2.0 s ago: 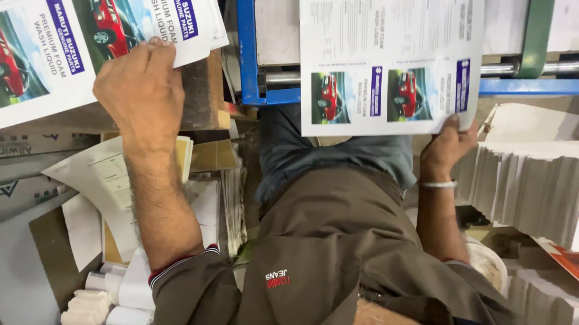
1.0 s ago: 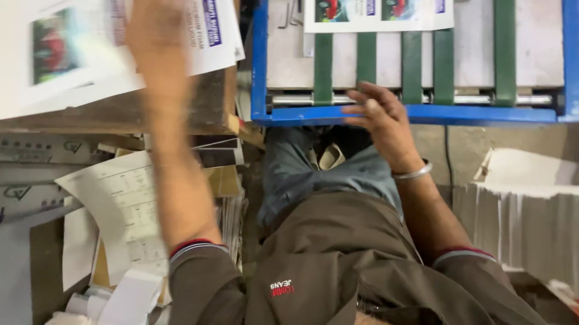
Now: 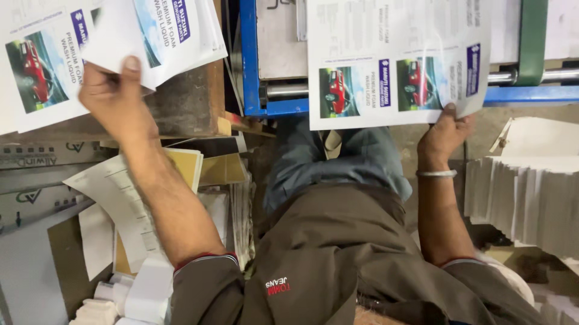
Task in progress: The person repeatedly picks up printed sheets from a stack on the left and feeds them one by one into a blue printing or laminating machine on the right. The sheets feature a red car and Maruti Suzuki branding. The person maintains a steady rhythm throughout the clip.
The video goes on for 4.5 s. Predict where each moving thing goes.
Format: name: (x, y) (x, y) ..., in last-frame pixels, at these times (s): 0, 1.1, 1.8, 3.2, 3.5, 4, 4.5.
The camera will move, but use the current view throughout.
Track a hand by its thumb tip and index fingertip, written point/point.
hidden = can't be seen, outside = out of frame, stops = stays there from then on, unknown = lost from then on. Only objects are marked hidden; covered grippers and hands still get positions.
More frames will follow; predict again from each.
printed sheet with red cars: (100, 45) (391, 43) (387, 65) hidden hidden hidden hidden
printed sheet with red cars: hidden (112, 63) (98, 41) hidden (299, 64) (405, 44) (384, 28)
printed sheet with red cars: hidden hidden hidden hidden (88, 69) (107, 57) (113, 62)
left hand: (140, 57)/(130, 54) (201, 75)/(196, 57) (104, 51)/(102, 68) unknown
right hand: (450, 101)/(459, 88) (457, 53)/(467, 39) (447, 122)/(453, 112) (339, 74)/(324, 56) (404, 47)/(410, 28) (482, 69)/(498, 50) (452, 45)/(454, 37)

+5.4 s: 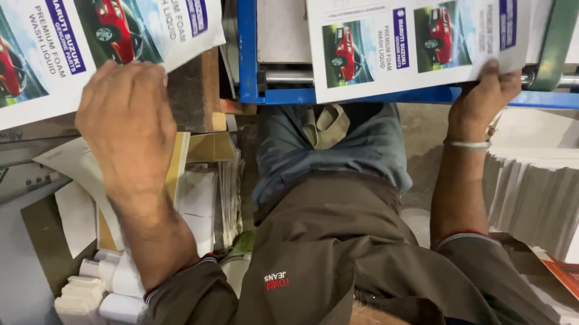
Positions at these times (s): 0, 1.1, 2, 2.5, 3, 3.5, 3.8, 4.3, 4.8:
printed sheet with red cars: (418, 36) (397, 3) hidden hidden hidden hidden hidden hidden hidden
printed sheet with red cars: (95, 41) (102, 54) (410, 49) (405, 35) (429, 3) hidden hidden hidden hidden
printed sheet with red cars: hidden hidden (92, 40) (96, 43) (229, 64) (415, 34) (421, 47) (406, 42) (401, 8)
printed sheet with red cars: hidden hidden hidden hidden (30, 56) (86, 43) (97, 33) (79, 31) (90, 54)
left hand: (161, 83)/(159, 80) (200, 58)/(198, 50) (170, 83)/(159, 75) (165, 91)/(160, 70) (318, 116)/(316, 91) (154, 63)/(148, 38) (150, 51)/(136, 52) (110, 51)/(76, 39) (175, 54)/(173, 35)
right hand: (489, 61)/(500, 46) (385, 76)/(373, 56) (460, 99)/(482, 81) (455, 73)/(463, 59) (342, 85)/(340, 56) (480, 63)/(491, 44) (470, 108)/(483, 90) (460, 91)/(476, 75) (388, 81)/(380, 62)

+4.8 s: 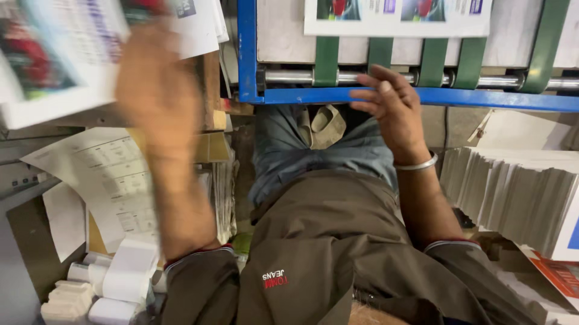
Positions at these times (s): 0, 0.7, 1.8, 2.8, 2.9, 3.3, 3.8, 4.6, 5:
printed sheet with red cars: (90, 50) (421, 40) (400, 23) hidden hidden hidden hidden hidden hidden
printed sheet with red cars: hidden (98, 33) (72, 35) (430, 34) (417, 40) (394, 33) outside hidden hidden
printed sheet with red cars: hidden hidden hidden (84, 39) (89, 30) (93, 6) (78, 7) (403, 41) (408, 48)
left hand: (177, 53)/(175, 34) (165, 50)/(159, 43) (103, 31)/(76, 39) (214, 76)/(192, 36) (178, 59)/(169, 30) (167, 68)/(159, 55) (113, 27)/(105, 41) (167, 53)/(159, 46) (107, 39)/(107, 43)
right hand: (385, 84)/(377, 66) (465, 74)/(482, 62) (412, 86)/(404, 78) (497, 79)/(508, 58) (490, 91)/(501, 72) (464, 93)/(473, 79) (439, 72)/(436, 63) (475, 58)/(488, 44) (460, 96)/(469, 79)

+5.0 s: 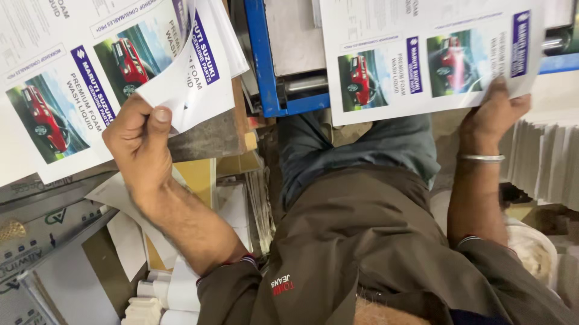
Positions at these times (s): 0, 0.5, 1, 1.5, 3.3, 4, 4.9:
printed sheet with red cars: (432, 41) (409, 6) outside hidden hidden hidden hidden
printed sheet with red cars: (104, 63) (105, 78) (186, 102) (426, 13) hidden hidden hidden
printed sheet with red cars: hidden hidden hidden (176, 121) (281, 71) (428, 23) outside
printed sheet with red cars: hidden hidden hidden hidden (172, 129) (141, 101) (172, 116)
left hand: (167, 103)/(166, 105) (204, 115)/(184, 111) (258, 84)/(246, 56) (249, 120)/(243, 111) (331, 75)/(328, 57) (204, 107)/(194, 114) (275, 71)/(272, 54)
right hand: (496, 79)/(504, 60) (478, 32)/(487, 23) (421, 69)/(400, 47) (494, 25)/outside (396, 67)/(375, 41) (501, 42)/(509, 24) (402, 73)/(381, 44)

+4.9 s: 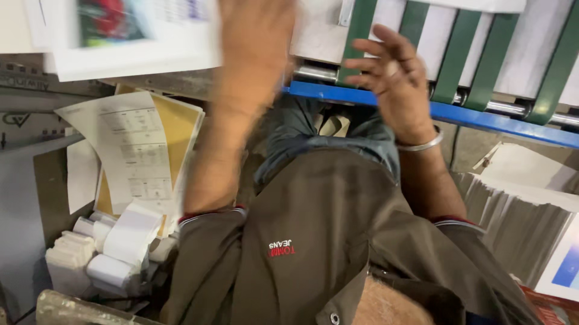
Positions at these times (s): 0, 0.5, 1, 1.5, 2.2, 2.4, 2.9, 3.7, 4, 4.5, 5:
printed sheet with red cars: (163, 29) (410, 48) (419, 59) (422, 31) hidden hidden hidden hidden hidden hidden hidden
printed sheet with red cars: hidden (163, 19) outside outside (361, 42) (414, 49) (419, 57) (432, 11) hidden hidden hidden
printed sheet with red cars: hidden hidden hidden hidden (177, 16) (189, 15) (167, 3) (177, 13) (343, 34) (451, 50) (419, 52)
printed sheet with red cars: hidden hidden hidden hidden hidden hidden hidden hidden (153, 19) (167, 7) (170, 0)
left hand: (279, 27)/(281, 7) (240, 69)/(235, 58) (191, 29)/(178, 30) (217, 33)/(208, 29) (323, 110)/(310, 71) (252, 77)/(243, 59) (185, 32)/(172, 36) (258, 20)/(261, 10) (334, 108)/(334, 74) (227, 47)/(223, 49) (226, 54)/(215, 46)
right hand: (391, 66)/(381, 37) (480, 62)/(493, 51) (461, 115)/(470, 103) (448, 73)/(442, 70) (432, 62)/(440, 40) (485, 66)/(497, 57) (465, 110)/(474, 101) (398, 68)/(389, 46) (412, 50)/(413, 32) (495, 90)/(505, 80) (456, 99)/(467, 90)

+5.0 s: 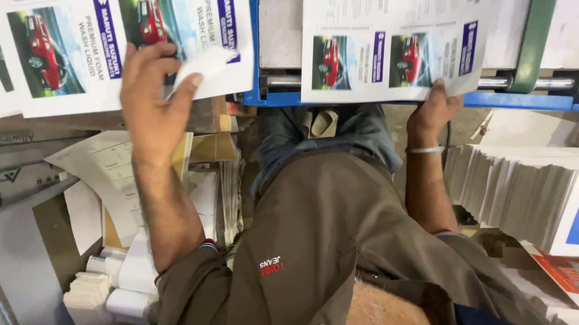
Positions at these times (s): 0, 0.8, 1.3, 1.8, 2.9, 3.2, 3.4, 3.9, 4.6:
printed sheet with red cars: (122, 41) (274, 47) (417, 33) (392, 46) hidden hidden hidden hidden hidden
printed sheet with red cars: hidden (94, 74) (121, 57) (109, 51) (401, 45) (431, 43) (417, 55) (406, 42) hidden
printed sheet with red cars: hidden hidden hidden hidden (125, 69) (115, 68) (116, 56) (113, 49) (262, 49)
left hand: (192, 80)/(179, 74) (325, 108)/(311, 59) (233, 94)/(175, 38) (185, 79)/(167, 58) unknown
right hand: (440, 79)/(450, 68) (362, 41)/(369, 13) (474, 60)/(480, 50) (441, 92)/(450, 78) (465, 45)/(475, 26) (478, 72)/(491, 55) (461, 99)/(479, 84) (454, 71)/(466, 59) (364, 58)/(359, 42)

